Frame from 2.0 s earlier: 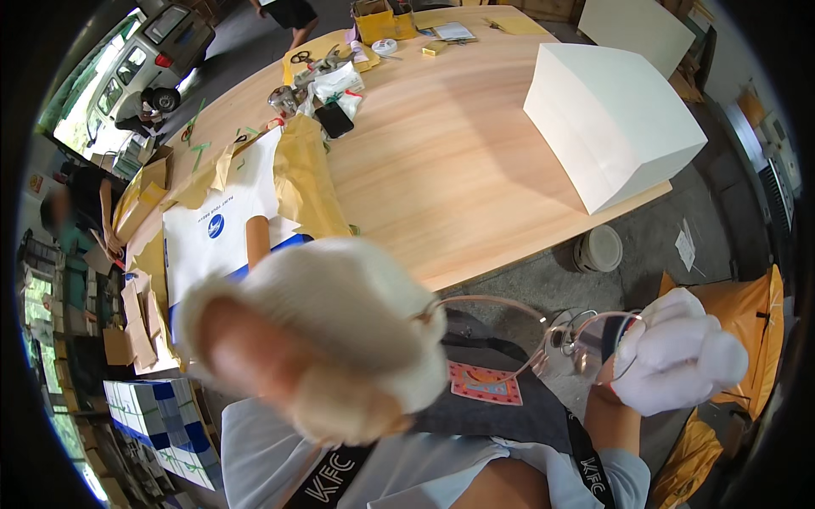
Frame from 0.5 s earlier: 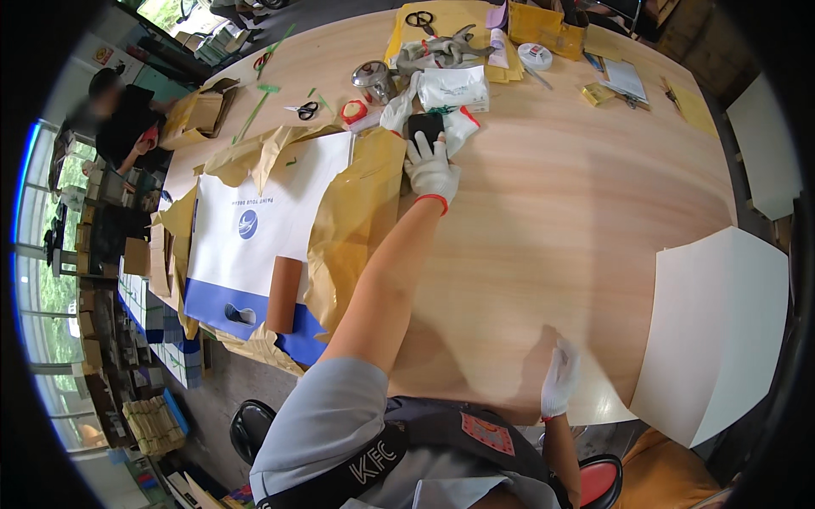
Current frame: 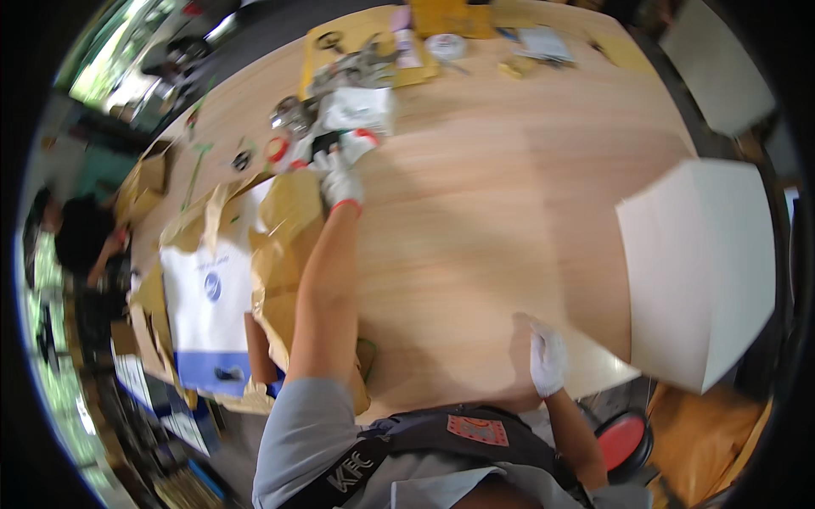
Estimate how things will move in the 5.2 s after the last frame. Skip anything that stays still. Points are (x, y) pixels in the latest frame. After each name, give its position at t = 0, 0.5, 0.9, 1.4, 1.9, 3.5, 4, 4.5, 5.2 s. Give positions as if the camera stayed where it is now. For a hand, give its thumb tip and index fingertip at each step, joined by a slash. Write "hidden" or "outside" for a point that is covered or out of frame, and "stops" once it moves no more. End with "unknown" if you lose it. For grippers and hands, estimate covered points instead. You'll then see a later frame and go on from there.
black smartphone: (326, 145) (363, 159) stops
red and black swivel stool: (621, 444) (621, 444) (621, 444) (621, 444) (621, 444) (607, 460) hidden hidden hidden
left hand: (358, 168)/(347, 141) (500, 226)/(512, 192) (651, 217)/(667, 180) (715, 210)/(721, 176) (700, 144)/(680, 114) (688, 110)/(677, 88) (723, 153)/(736, 147) (757, 274)/(758, 265) (756, 283)/(756, 277)
right hand: (534, 339)/(533, 331) (532, 349)/(540, 335) (620, 412)/(630, 404) (628, 420)/(627, 414) (724, 372)/(724, 360) (592, 408)/(594, 403) (616, 381)/(615, 378) (707, 305)/(699, 303) (774, 295)/(770, 293)

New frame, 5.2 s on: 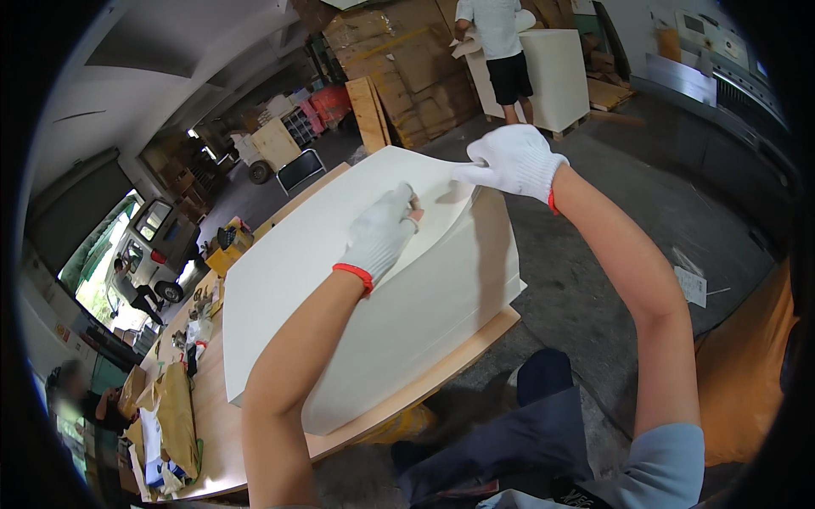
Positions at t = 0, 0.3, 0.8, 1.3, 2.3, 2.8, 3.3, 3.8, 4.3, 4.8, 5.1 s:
left hand: (416, 216)/(412, 211) (422, 211)/(435, 190) (446, 217)/(434, 182) (420, 197)/(420, 176) (443, 209)/(440, 189) (445, 211)/(438, 187) (437, 206)/(438, 192) (451, 217)/(440, 193) (445, 212)/(441, 188) (440, 197)/(436, 160) (442, 191)/(434, 169)
right hand: (456, 172)/(496, 172) (435, 137)/(457, 159) (472, 140)/(470, 161) (463, 140)/(469, 166) (469, 143)/(475, 166) (469, 142)/(474, 168) (469, 143)/(476, 169) (473, 145)/(479, 169) (471, 144)/(479, 170) (473, 150)/(478, 171) (469, 151)/(472, 174)

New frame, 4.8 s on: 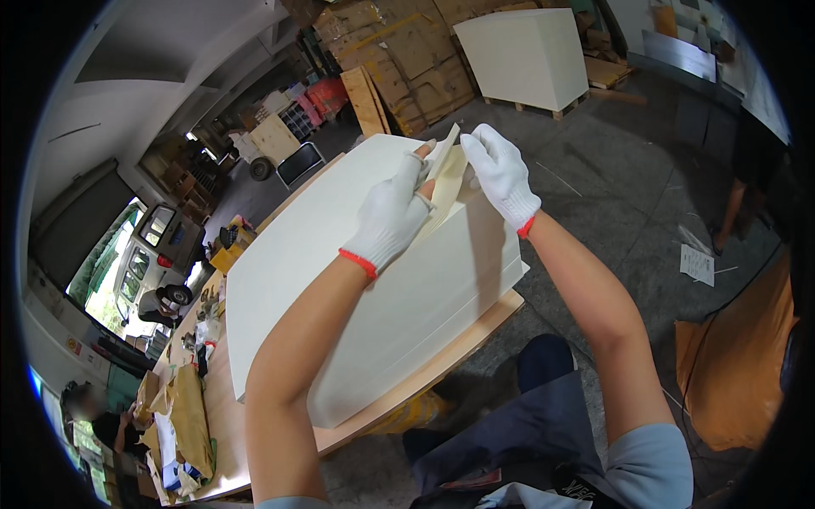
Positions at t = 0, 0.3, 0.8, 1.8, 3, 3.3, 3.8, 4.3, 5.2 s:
left hand: (431, 185)/(425, 147) (434, 178)/(425, 156) (431, 184)/(430, 155) (443, 192)/(435, 171) (434, 191)/(437, 172) (439, 194)/(446, 169) (452, 199)/(452, 179) (451, 197)/(458, 170) (445, 196)/(439, 177)
right hand: (463, 135)/(470, 155) (459, 136)/(464, 158) (472, 179)/(500, 180) (465, 136)/(477, 161) (468, 134)/(474, 160) (480, 141)/(484, 164) (475, 149)/(483, 164) (494, 140)/(505, 160) (462, 140)/(475, 167)

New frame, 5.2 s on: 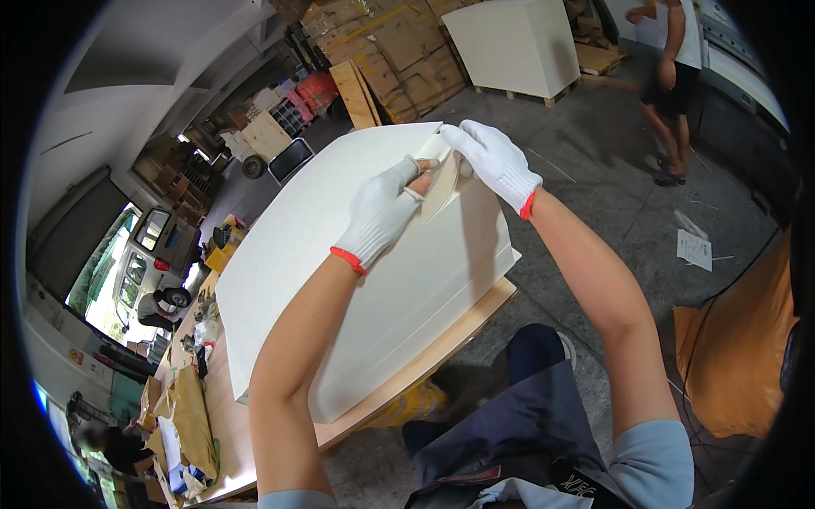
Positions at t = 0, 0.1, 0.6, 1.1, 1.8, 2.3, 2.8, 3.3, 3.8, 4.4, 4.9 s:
batch of large white paper sheets: (322, 225) (322, 226) (320, 226) (322, 225) (320, 226) (322, 226) (323, 226) (316, 234) (301, 250) (392, 331) (286, 453)
left hand: (431, 185)/(425, 166) (437, 189)/(425, 170) (436, 190)/(426, 164) (434, 187)/(429, 168) (424, 182)/(425, 166) (437, 188)/(432, 167) (444, 194)/(437, 171) (434, 195)/(432, 153) (397, 359)/(399, 334) (288, 391)/(321, 380) outside
right hand: (446, 127)/(461, 154) (449, 129)/(467, 154) (454, 128)/(471, 156) (456, 130)/(468, 151) (454, 133)/(465, 151) (457, 132)/(465, 151) (457, 136)/(466, 149) (474, 113)/(459, 123) (355, 212)/(353, 215) (613, 257)/(579, 265) (361, 399)/(355, 389)

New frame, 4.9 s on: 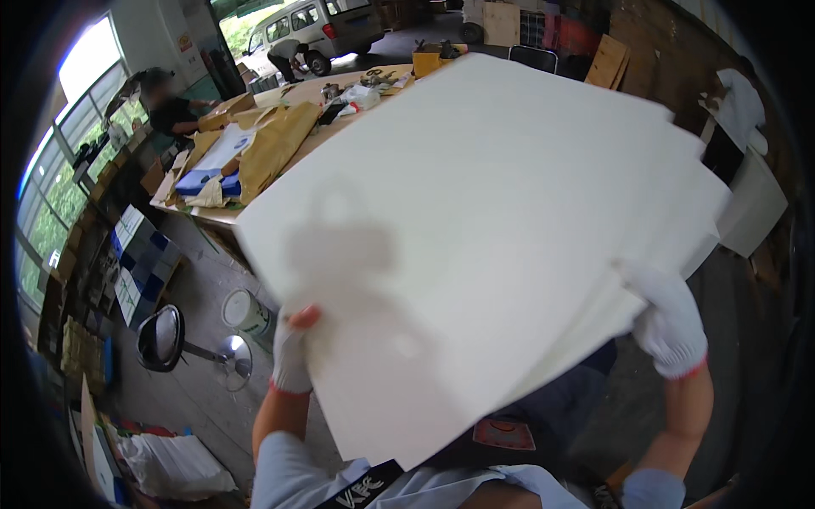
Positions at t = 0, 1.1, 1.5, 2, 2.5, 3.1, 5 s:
batch of large white paper sheets: (465, 242) (370, 177) (442, 163) stops
batch of large white paper sheets: hidden (591, 150) (591, 150) (591, 150) (596, 136) (602, 137) (604, 138)
left hand: (315, 306)/(330, 289) (324, 215)/(329, 216) (407, 138)/(390, 101) (675, 194)/(677, 192) (685, 194)/(689, 184) (694, 203)/(696, 184) (695, 195)/(698, 192)
right hand: (635, 268)/(617, 257) (490, 298)/(473, 298) (707, 238)/(692, 233) (704, 214)/(711, 236) (728, 186)/(710, 209) (730, 195)/(712, 209) (727, 195)/(714, 212)

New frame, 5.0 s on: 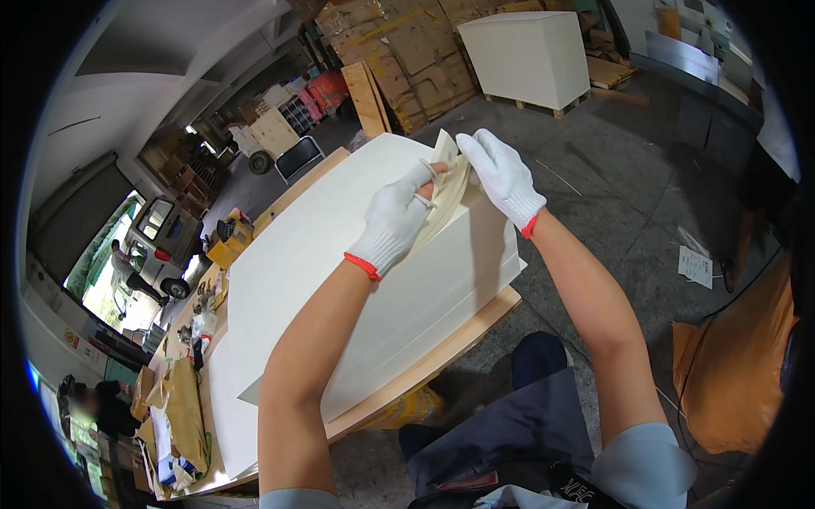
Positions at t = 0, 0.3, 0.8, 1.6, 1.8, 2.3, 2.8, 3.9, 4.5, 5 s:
left hand: (431, 185)/(437, 172) (450, 202)/(441, 179) (442, 206)/(447, 169) (447, 196)/(440, 176) (451, 202)/(441, 180) (432, 185)/(441, 159) (453, 201)/(446, 179) (454, 200)/(449, 180) (456, 203)/(454, 182) (450, 211)/(452, 178)
right hand: (463, 136)/(475, 161) (464, 137)/(475, 158) (488, 154)/(510, 170) (464, 137)/(472, 163) (466, 142)/(475, 167) (469, 143)/(480, 166) (470, 144)/(480, 165) (473, 145)/(483, 165) (473, 148)/(485, 166) (482, 172)/(505, 180)

